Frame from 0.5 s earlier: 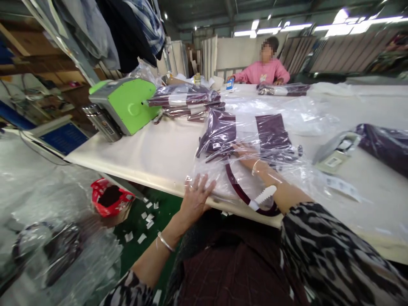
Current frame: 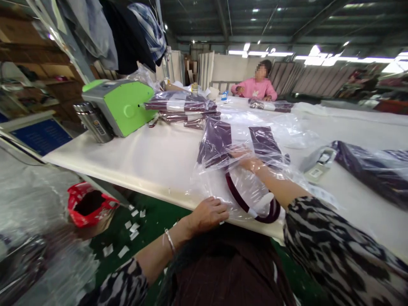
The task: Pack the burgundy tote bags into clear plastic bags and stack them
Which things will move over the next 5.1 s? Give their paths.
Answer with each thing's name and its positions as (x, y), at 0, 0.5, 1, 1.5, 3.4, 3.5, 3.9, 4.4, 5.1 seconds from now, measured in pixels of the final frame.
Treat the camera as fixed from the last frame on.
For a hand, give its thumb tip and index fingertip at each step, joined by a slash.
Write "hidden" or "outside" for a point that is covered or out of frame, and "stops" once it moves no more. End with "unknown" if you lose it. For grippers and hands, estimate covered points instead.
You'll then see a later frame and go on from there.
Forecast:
clear plastic bag: (241, 169) (244, 169) (247, 178) (241, 173) (259, 170) (256, 172) (248, 169) (245, 168) (242, 170)
left hand: (227, 217)/(224, 215) (189, 190)/(186, 183) (178, 200)/(176, 194) (169, 193)/(173, 196) (246, 144)/(240, 151) (245, 140)/(241, 147) (214, 151)/(211, 155) (207, 149)/(205, 152) (203, 151)/(199, 153)
right hand: (229, 158)/(229, 153) (261, 173)/(260, 162) (309, 248)/(299, 239) (293, 201)/(295, 175) (233, 154)/(230, 142) (233, 154)/(235, 145) (238, 154)/(238, 156) (238, 159)/(237, 159) (235, 155)/(236, 156)

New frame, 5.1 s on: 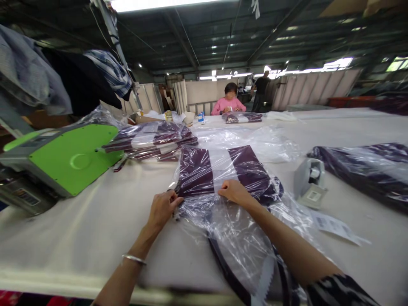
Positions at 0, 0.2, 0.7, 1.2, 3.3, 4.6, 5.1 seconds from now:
left hand: (180, 197)/(176, 201) (201, 202)/(202, 197) (216, 208)/(219, 197) (217, 208)/(220, 197) (219, 208)/(221, 197) (223, 211)/(221, 200) (220, 208)/(221, 198)
right hand: (221, 192)/(222, 193) (221, 192)/(222, 192) (238, 183)/(235, 181) (323, 179)/(323, 187) (321, 194)/(331, 200) (270, 186)/(272, 184) (312, 179)/(319, 181)

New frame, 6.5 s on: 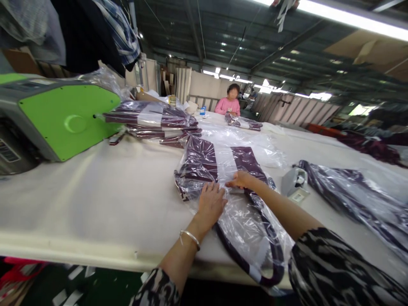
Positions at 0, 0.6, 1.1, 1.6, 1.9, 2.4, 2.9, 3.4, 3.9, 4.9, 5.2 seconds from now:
burgundy tote bag: (224, 168) (226, 171) (230, 169) (236, 178) (237, 177) (245, 182) (239, 176) (234, 172) (240, 180) (239, 181) (234, 179)
clear plastic bag: (233, 199) (233, 199) (231, 195) (237, 204) (242, 207) (245, 210) (237, 193) (230, 186) (239, 196) (239, 201) (232, 195)
left hand: (226, 199)/(224, 190) (186, 176)/(175, 166) (196, 158)/(194, 144) (238, 246)/(249, 223) (226, 238)/(233, 215) (255, 273)/(255, 271) (261, 241)/(259, 246) (227, 193)/(223, 196) (231, 230)/(232, 229) (221, 227)/(224, 219) (213, 230)/(214, 229)
right hand: (230, 187)/(237, 186) (259, 183)/(263, 186) (263, 204)/(264, 204) (272, 263)/(272, 266) (276, 273)/(274, 276) (286, 239)/(284, 252) (264, 191)/(255, 202) (252, 200)/(251, 205) (255, 232)/(249, 234) (288, 281)/(276, 279) (265, 216)/(256, 215)

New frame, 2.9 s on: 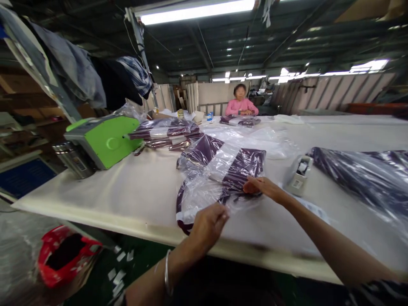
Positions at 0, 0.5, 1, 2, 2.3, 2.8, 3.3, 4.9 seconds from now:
burgundy tote bag: (222, 166) (223, 164) (212, 167) (216, 170) (214, 169) (216, 163) (219, 164) (220, 164)
clear plastic bag: (218, 179) (218, 176) (210, 178) (215, 184) (212, 180) (212, 173) (215, 179) (212, 180)
left hand: (228, 212)/(230, 218) (214, 181)/(211, 185) (202, 203)/(206, 204) (207, 208)/(212, 203) (202, 211)/(204, 211) (190, 207)/(191, 212) (210, 174)/(210, 173) (208, 174)/(207, 175)
right hand: (245, 177)/(243, 189) (239, 187)/(241, 193) (217, 202)/(214, 204) (236, 234)/(227, 232) (226, 190)/(222, 191) (209, 173)/(209, 175) (210, 172)/(212, 173) (297, 169)/(301, 171)

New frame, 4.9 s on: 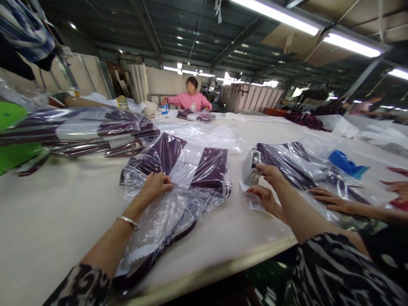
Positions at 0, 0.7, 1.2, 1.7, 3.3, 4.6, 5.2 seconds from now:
left hand: (171, 186)/(170, 188) (171, 187)/(170, 188) (172, 187)/(170, 187) (173, 187)/(169, 187) (170, 190)/(169, 188) (168, 189)/(167, 186) (132, 174)/(122, 177)
right hand: (254, 165)/(257, 167) (262, 184)/(266, 187) (173, 197)/(178, 196) (177, 192)/(181, 181) unknown

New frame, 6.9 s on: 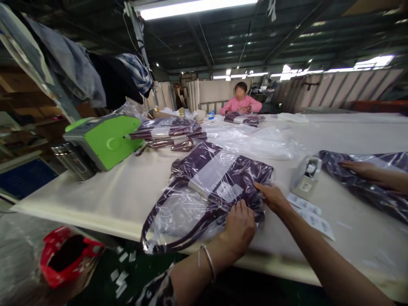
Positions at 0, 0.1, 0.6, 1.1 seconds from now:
clear plastic bag: (205, 194) (208, 190) (210, 191) (216, 191)
left hand: (250, 214)/(249, 205) (257, 210)/(254, 199) (180, 169)/(176, 162) (181, 172)/(179, 170)

